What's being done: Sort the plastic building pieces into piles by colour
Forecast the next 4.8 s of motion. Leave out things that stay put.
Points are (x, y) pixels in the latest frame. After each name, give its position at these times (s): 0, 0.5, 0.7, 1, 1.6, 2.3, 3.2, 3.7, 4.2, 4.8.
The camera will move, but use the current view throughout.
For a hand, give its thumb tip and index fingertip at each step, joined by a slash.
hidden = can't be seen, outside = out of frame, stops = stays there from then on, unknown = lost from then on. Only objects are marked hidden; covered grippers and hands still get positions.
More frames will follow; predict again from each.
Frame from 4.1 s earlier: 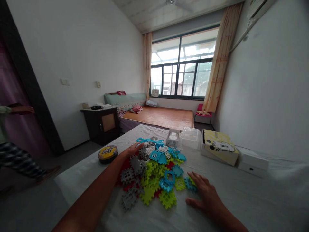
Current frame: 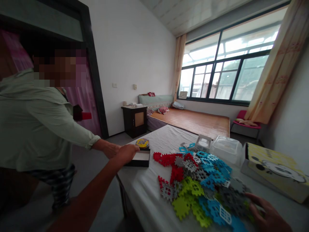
shallow black box: (138, 159) (135, 159) (134, 158) (142, 157) (162, 153) (198, 167) (216, 172) (217, 172) (216, 170) (218, 172)
white cardboard box insert: (140, 157) (137, 156) (135, 156) (143, 155) (162, 153) (198, 168) (216, 173) (217, 173) (216, 171) (217, 174)
right hand: (250, 203)/(245, 196) (249, 206)/(244, 198) (256, 204)/(250, 194) (254, 203)/(250, 193) (230, 193)/(227, 181) (209, 179)/(217, 165) (234, 178)/(236, 163) (223, 168)/(226, 156) (239, 163)/(236, 151) (220, 164)/(224, 151)

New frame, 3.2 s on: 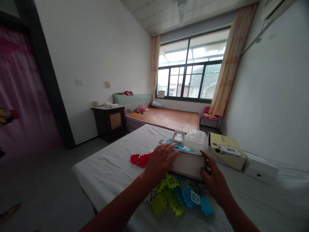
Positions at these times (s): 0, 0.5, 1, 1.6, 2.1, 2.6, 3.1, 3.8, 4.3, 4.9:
shallow black box: (187, 164) (188, 163) (187, 163) (189, 164) (181, 152) (186, 153) (187, 157) (187, 157) (183, 159) (180, 160)
white cardboard box insert: (187, 165) (189, 165) (187, 163) (189, 165) (181, 152) (185, 153) (186, 156) (186, 151) (181, 151) (178, 153)
left hand: (171, 163)/(178, 152) (180, 163)/(185, 154) (177, 156)/(180, 146) (180, 165)/(180, 153) (171, 154)/(171, 143) (172, 157)/(172, 144) (173, 161)/(173, 148) (193, 185)/(197, 168) (188, 178)/(196, 163) (186, 185)/(192, 158)
right hand: (201, 165)/(202, 152) (192, 159)/(194, 147) (203, 152)/(201, 142) (190, 156)/(193, 144) (193, 154)/(193, 142) (191, 166)/(190, 161) (193, 172)/(192, 176) (197, 171)/(197, 167) (199, 169)/(201, 161) (196, 176)/(194, 164)

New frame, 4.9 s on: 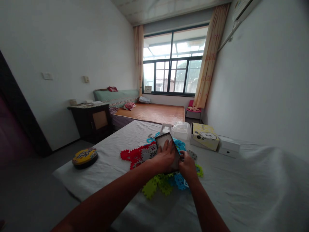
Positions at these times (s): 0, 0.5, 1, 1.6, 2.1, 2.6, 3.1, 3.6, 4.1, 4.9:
shallow black box: (168, 150) (167, 146) (174, 145) (169, 140) (164, 137) (148, 127) (153, 127) stops
white cardboard box insert: (165, 144) (166, 142) (172, 146) (172, 148) (164, 140) (147, 126) (152, 126) stops
heap of colourful plastic building pieces: (159, 173) (159, 173) (159, 173) (159, 173) (159, 173) (159, 173) (159, 173) (136, 146) (165, 163) (166, 156)
left hand: (173, 170)/(177, 147) (171, 155)/(176, 146) (160, 137)/(165, 133) (166, 156)/(172, 146) (157, 150)/(157, 140) (122, 140)/(125, 135) (129, 143)/(135, 139) (133, 145)/(135, 141) unknown
right hand: (181, 161)/(179, 152) (176, 154)/(177, 150) (182, 151)/(183, 145) unknown

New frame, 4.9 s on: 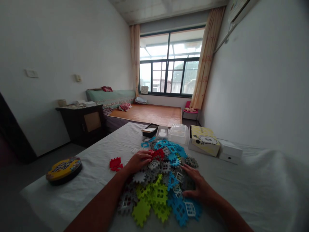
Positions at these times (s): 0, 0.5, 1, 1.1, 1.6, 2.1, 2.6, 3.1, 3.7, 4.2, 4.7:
heap of colourful plastic building pieces: (160, 177) (160, 177) (159, 178) (160, 177) (159, 178) (161, 175) (162, 183) (168, 177) (172, 175) (173, 178) (173, 179)
left hand: (151, 161)/(154, 158) (159, 170)/(165, 165) (137, 149)/(137, 148) (132, 149)/(132, 149) (145, 141)/(146, 145) unknown
right hand: (185, 189)/(183, 167) (190, 166)/(186, 159) (190, 169)/(188, 162) (190, 169)/(188, 163) (190, 171)/(188, 166) (190, 171)/(187, 166) (193, 170)/(190, 166) (191, 171)/(190, 165) (201, 166)/(198, 163) (197, 166)/(194, 164) (201, 164)/(196, 162)

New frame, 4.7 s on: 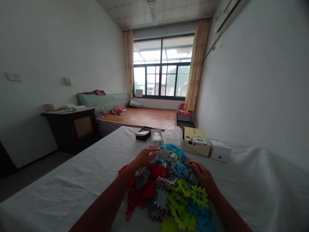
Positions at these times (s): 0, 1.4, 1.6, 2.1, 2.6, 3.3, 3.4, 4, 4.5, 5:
grey plastic building piece: hidden (187, 162) (187, 162) (191, 164) (212, 166) stops
left hand: (159, 153)/(161, 151) (169, 174)/(175, 171) (172, 183)/(175, 171) (165, 170)/(169, 169) (164, 168)/(168, 167) (164, 167)/(168, 166) (163, 168)/(168, 166) (163, 167)/(168, 166) (164, 169)/(168, 166) (164, 170)/(167, 167)
right hand: (193, 165)/(189, 163) (211, 161)/(206, 159) (200, 158)/(196, 154) (192, 170)/(192, 161) (211, 166)/(214, 161) (207, 160)/(203, 155) (205, 159)/(201, 154) (220, 159)/(215, 157) (181, 147)/(175, 144) (164, 141)/(162, 141)

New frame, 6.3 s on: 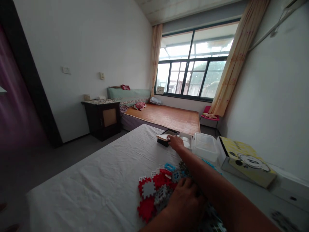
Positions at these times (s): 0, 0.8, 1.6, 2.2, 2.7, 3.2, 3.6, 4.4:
shallow black box: (168, 138) (170, 138) (174, 138) stops
white cardboard box insert: (164, 137) (166, 137) (173, 137) stops
left hand: (208, 210)/(207, 200) (208, 208)/(207, 198) (199, 193)/(203, 190) (199, 194)/(204, 190) stops
right hand: (170, 143)/(168, 138) (169, 142)/(171, 141) (277, 229)/(267, 222) outside/(305, 223) outside outside outside (269, 227)/(252, 204)

